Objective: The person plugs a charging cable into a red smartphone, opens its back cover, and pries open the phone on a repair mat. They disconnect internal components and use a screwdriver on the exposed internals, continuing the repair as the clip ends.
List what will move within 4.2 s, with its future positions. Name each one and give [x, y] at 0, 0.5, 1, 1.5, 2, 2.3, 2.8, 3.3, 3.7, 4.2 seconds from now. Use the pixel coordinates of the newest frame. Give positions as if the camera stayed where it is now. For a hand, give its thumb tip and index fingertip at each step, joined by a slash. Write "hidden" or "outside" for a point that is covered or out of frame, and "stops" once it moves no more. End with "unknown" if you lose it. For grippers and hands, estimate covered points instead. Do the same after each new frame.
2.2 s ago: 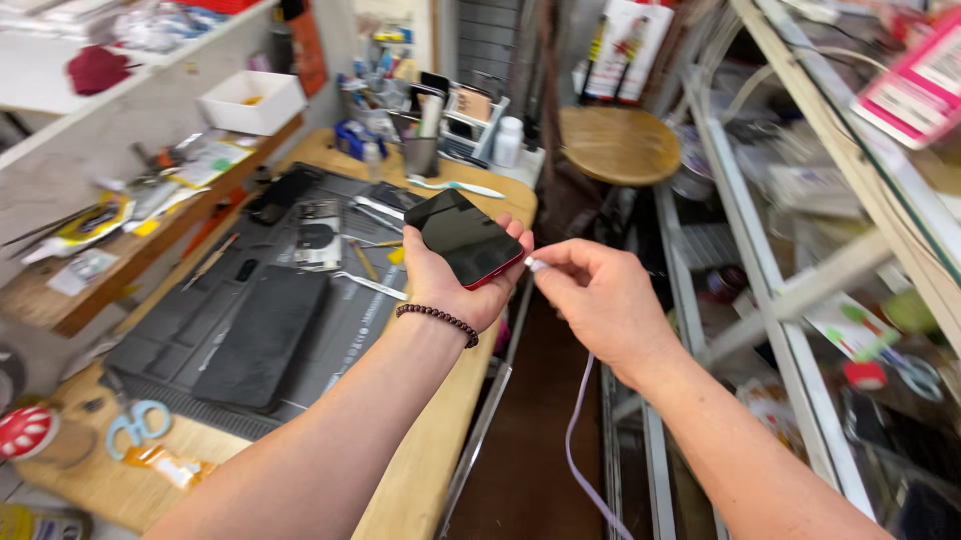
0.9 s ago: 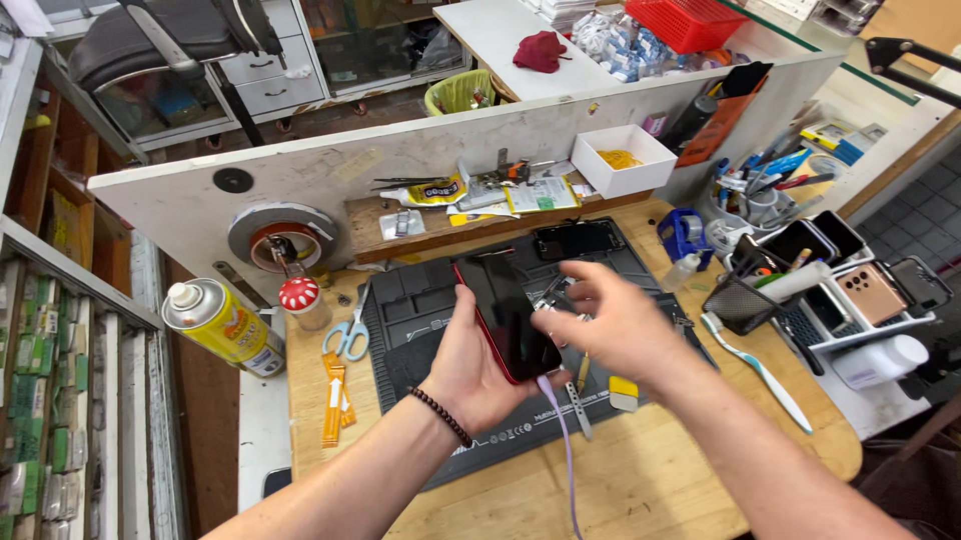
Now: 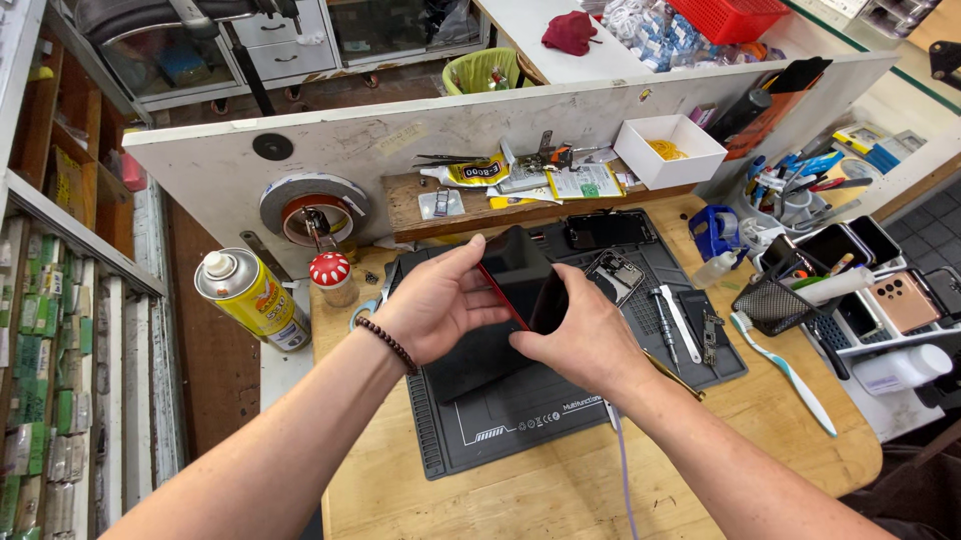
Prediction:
red smartphone: [524, 279] [513, 283] [506, 300] [519, 303] [506, 303] [522, 280] [523, 295] stops
purple charging cable: [623, 462] [640, 463] [641, 465] [633, 493] [627, 463] [615, 425] [564, 444] [549, 443] stops
left hand: [475, 237]/[506, 252] [470, 261]/[496, 270] [462, 276]/[493, 295] [472, 269]/[507, 292] [469, 274]/[497, 289] [463, 265]/[501, 277] [493, 280]/[516, 275] [488, 276]/[511, 279] [487, 286]/[503, 275] [491, 272]/[493, 258]
right hand: [518, 340]/[555, 269] [506, 335]/[542, 264] [500, 339]/[532, 286] [507, 340]/[542, 291] [505, 338]/[532, 289] [512, 293]/[533, 276] [553, 287]/[544, 274] [555, 293]/[543, 281] [550, 297]/[541, 282] [547, 299]/[541, 280]

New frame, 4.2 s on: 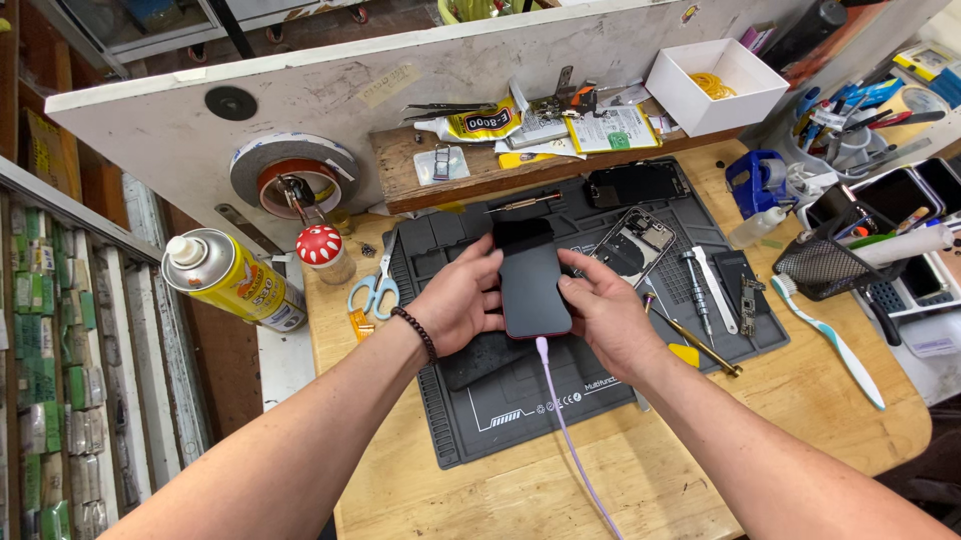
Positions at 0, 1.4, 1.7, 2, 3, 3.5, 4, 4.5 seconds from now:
purple charging cable: [569, 442] [528, 450] stops
left hand: [496, 250]/[499, 230] [506, 244]/[569, 274] [501, 244]/[560, 274] [505, 245]/[558, 285] stops
right hand: [561, 279]/[555, 255] [581, 266]/[574, 225] [569, 267]/[561, 224] [563, 270]/[553, 231] stops

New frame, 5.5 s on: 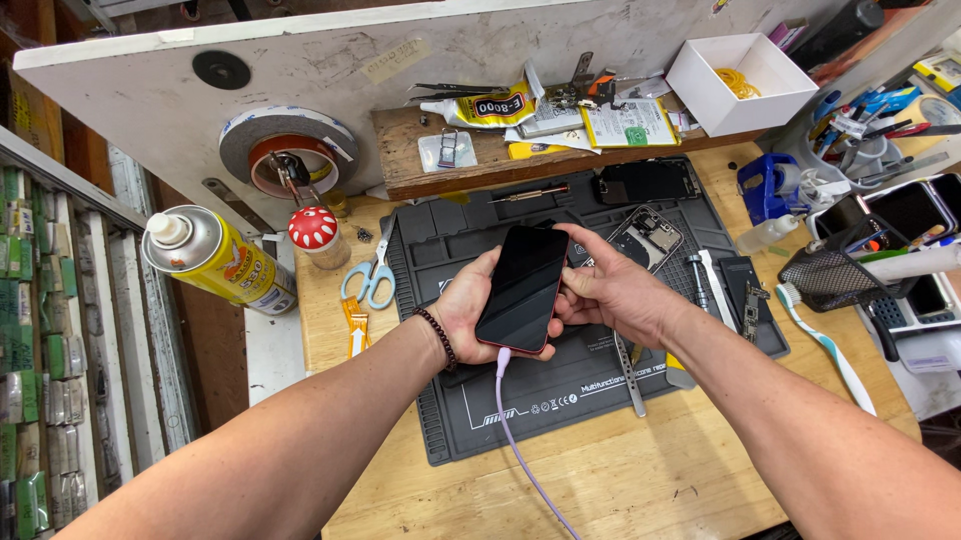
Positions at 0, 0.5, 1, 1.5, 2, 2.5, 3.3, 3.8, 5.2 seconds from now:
red smartphone: [522, 289] [523, 290] [522, 289] [523, 290] [523, 288] [530, 281] [507, 250] [515, 250] [534, 267]
purple charging cable: [515, 450] [517, 452] [517, 452] [518, 452] [520, 452] [532, 451] [602, 448] [601, 443] [648, 439]
left hand: [503, 238]/[556, 281] [508, 240]/[556, 279] [504, 239]/[556, 280] [506, 236]/[557, 281] [507, 236]/[559, 280] [497, 232]/[569, 271] [446, 228]/[539, 234] [459, 231]/[548, 238] [488, 232]/[564, 246]
right hand: [562, 268]/[557, 230] [564, 268]/[558, 231] [562, 268]/[555, 231] [564, 267]/[557, 230] [563, 266]/[554, 231] [580, 261]/[584, 228] [542, 335]/[554, 328] [558, 327]/[538, 336] [551, 302]/[599, 244]

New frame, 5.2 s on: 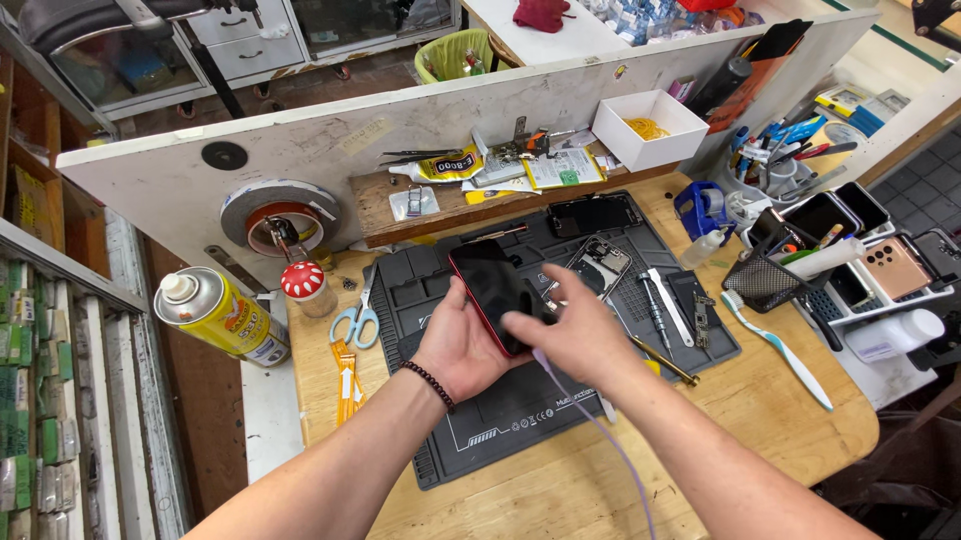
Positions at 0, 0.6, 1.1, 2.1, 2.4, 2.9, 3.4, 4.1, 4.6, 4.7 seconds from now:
red smartphone: [497, 295] [484, 295] [477, 296] stops
purple charging cable: [613, 438] [627, 481] [637, 493] [631, 488] [620, 462] [616, 457] [607, 438] [603, 433] stops
left hand: [454, 270]/[521, 275] [436, 267]/[474, 276] stops
right hand: [513, 323]/[551, 271] [470, 340]/[506, 251] [467, 327]/[501, 241] [476, 325]/[495, 244] [476, 325]/[490, 246] [471, 326]/[485, 252] stops

